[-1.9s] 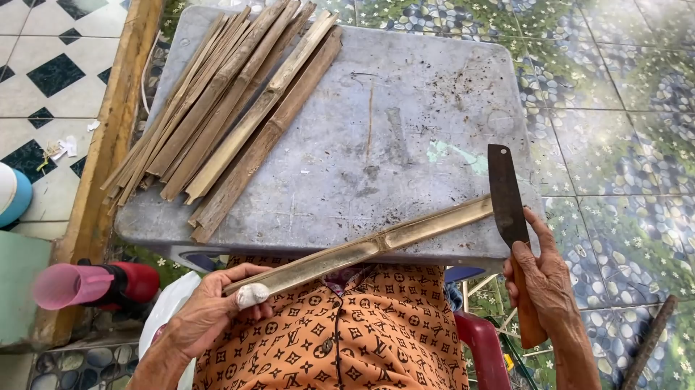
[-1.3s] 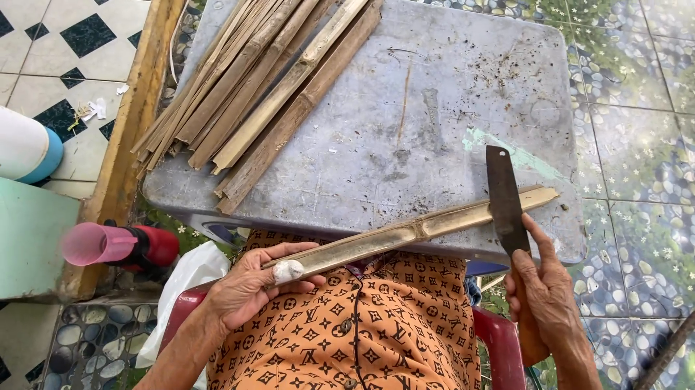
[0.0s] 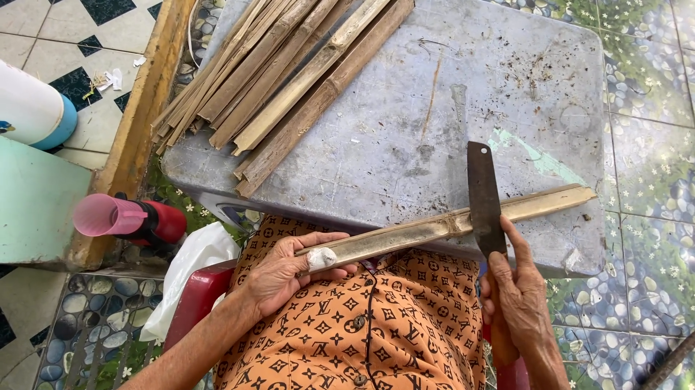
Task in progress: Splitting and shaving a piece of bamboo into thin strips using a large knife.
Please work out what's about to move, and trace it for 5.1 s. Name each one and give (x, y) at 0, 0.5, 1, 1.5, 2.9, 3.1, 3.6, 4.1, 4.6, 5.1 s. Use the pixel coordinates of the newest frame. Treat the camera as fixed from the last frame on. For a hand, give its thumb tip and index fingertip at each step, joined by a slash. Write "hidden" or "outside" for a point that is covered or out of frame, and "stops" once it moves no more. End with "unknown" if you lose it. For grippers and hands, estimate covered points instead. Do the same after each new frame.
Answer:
large knife with wooden handle: (492, 247) (492, 255) (488, 259) (470, 264) (469, 249) (454, 252) (456, 255) (481, 243) (442, 252) (467, 243)
left hand: (331, 258)/(348, 238) (335, 258)/(351, 237) (334, 256)/(349, 236) (336, 259)/(351, 237) (344, 256)/(357, 237) (346, 257)/(359, 235) (355, 261)/(366, 238) (356, 263)/(367, 240) (357, 257)/(365, 236) (342, 249)/(358, 224)
right hand: (494, 259)/(507, 218) (496, 269)/(508, 226) (493, 276)/(504, 233) (476, 278)/(483, 235) (478, 267)/(484, 224) (462, 271)/(470, 226) (465, 274)/(472, 225) (487, 262)/(503, 218) (447, 268)/(455, 222) (473, 259)/(485, 215)

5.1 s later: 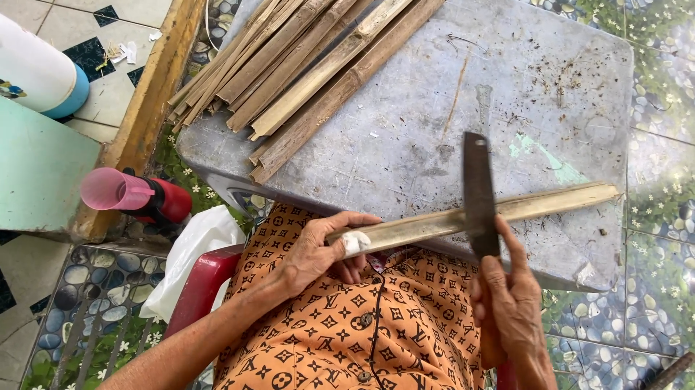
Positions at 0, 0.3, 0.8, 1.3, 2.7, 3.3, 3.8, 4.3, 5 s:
large knife with wooden handle: (485, 247) (457, 258) (443, 259) (469, 253) (551, 190) (693, 156) (477, 267) (595, 275) (578, 272)
split bamboo strip: (471, 218) (470, 215) (474, 213) (475, 209) (436, 210) (647, 110) (489, 141) (418, 219) (420, 247)
left hand: (358, 243)/(376, 219) (357, 237)/(374, 222) (354, 237)/(375, 225) (356, 238)/(378, 229) (378, 249)/(408, 177) (459, 199)/(465, 188) (374, 215)/(384, 200) (359, 249)/(361, 239) (378, 272)/(379, 247)
right hand: (490, 263)/(506, 220) (465, 276)/(475, 232) (453, 280)/(462, 238) (474, 272)/(489, 226) (536, 229)/(544, 201) (615, 183)/(609, 166) (484, 283)/(474, 274) (592, 289)/(587, 288) (583, 275)/(574, 275)

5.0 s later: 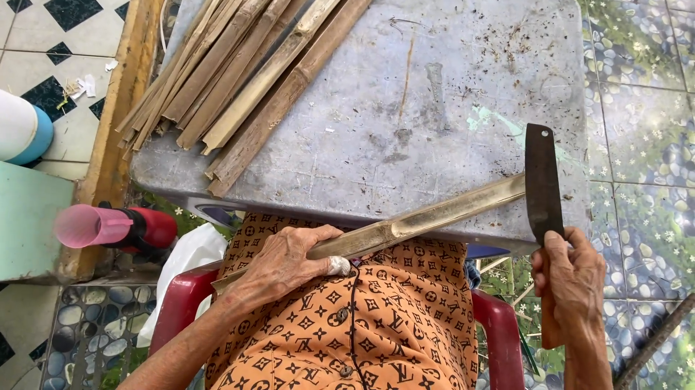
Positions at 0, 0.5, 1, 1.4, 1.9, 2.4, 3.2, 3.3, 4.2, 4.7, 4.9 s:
large knife with wooden handle: (547, 232) (506, 243) (529, 230) (505, 232) (463, 244) (548, 225) (534, 234) (495, 239) (473, 244) (468, 236) (461, 236)
right hand: (551, 234)/(545, 236) (510, 248)/(503, 252) (534, 237)/(526, 239) (511, 240)/(503, 239) (473, 257)/(463, 251) (552, 228)/(544, 235) (537, 237)/(532, 243) (503, 246)/(494, 243) (477, 253)/(488, 212) (474, 246)/(483, 204) (468, 246)/(478, 204)

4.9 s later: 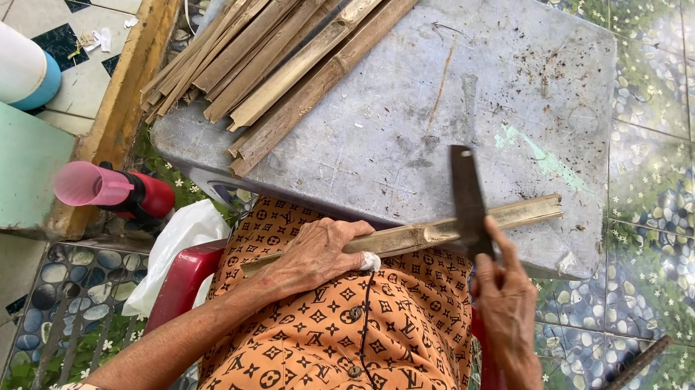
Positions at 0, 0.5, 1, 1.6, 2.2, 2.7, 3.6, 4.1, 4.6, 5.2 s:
large knife with wooden handle: (478, 251) (470, 254) (480, 250) (505, 243) (478, 247) (498, 242) (450, 252) (510, 242) (543, 242) (460, 247)
left hand: (373, 260)/(377, 244) (378, 261)/(379, 245) (378, 261)/(378, 242) (370, 251)/(374, 222) (360, 237)/(370, 229) (365, 238)/(372, 230) (367, 229)/(366, 229) (368, 226)/(368, 226) (366, 227)/(371, 219) (371, 225)/(370, 219)
right hand: (484, 263)/(500, 222) (479, 263)/(491, 223) (487, 260)/(502, 221) (508, 253)/(531, 214) (482, 260)/(504, 222) (499, 253)/(522, 214) (451, 265)/(471, 222) (507, 255)/(532, 214) (538, 252)/(568, 216) (463, 264)/(482, 218)

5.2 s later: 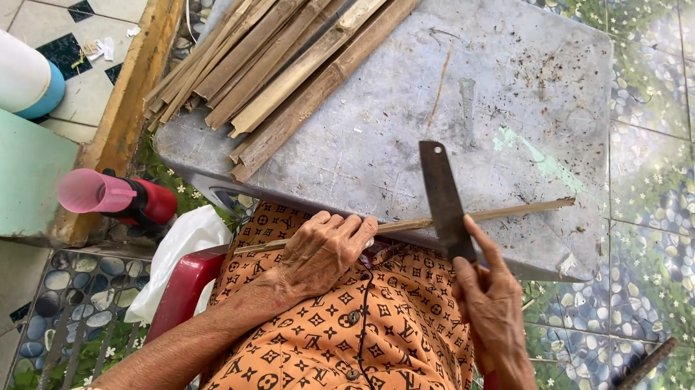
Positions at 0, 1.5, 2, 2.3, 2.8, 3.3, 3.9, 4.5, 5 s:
large knife with wooden handle: (458, 249) (458, 255) (430, 257) (545, 244) (545, 247) (456, 250) (459, 257) (534, 249) (519, 244)
left hand: (369, 227)/(369, 222) (365, 227)/(367, 224) (367, 227)/(365, 223) (354, 226)/(370, 215) (356, 227)/(366, 218) (350, 228)/(368, 220) (339, 247)/(363, 222) (334, 237)/(347, 236) (333, 236)/(344, 238)
right hand: (462, 266)/(480, 221) (459, 268)/(481, 222) (431, 268)/(445, 223) (539, 255)/(571, 216) (541, 256)/(572, 217) (461, 267)/(473, 223) (462, 275)/(473, 228) (532, 260)/(559, 221) (518, 257)/(545, 218)

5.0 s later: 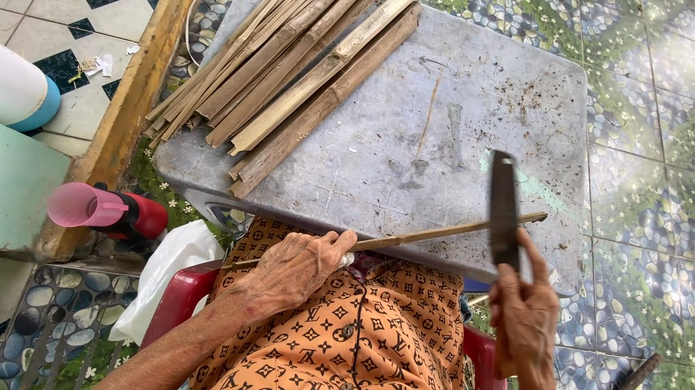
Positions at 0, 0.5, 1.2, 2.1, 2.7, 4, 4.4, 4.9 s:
large knife with wooden handle: (505, 258) (538, 266) (540, 257) (467, 256) (442, 258) (464, 252) stops
split bamboo strip: (389, 241) (391, 239) (390, 239) (387, 239) (388, 238) (389, 222) (395, 165) (418, 168)
left hand: (327, 250)/(339, 251) (326, 245)/(335, 254) (334, 245)/(338, 252) (326, 245)/(338, 251) (322, 248)/(337, 252) (344, 232)/(341, 233) (345, 177)/(367, 148) (423, 236)/(430, 198)
right hand: (504, 270)/(528, 232) (535, 273)/(565, 238) (536, 261)/(562, 228) (466, 268)/(487, 227) (443, 268)/(457, 227) (464, 262)/(479, 224) (473, 260)/(477, 233) (452, 269)/(471, 236)

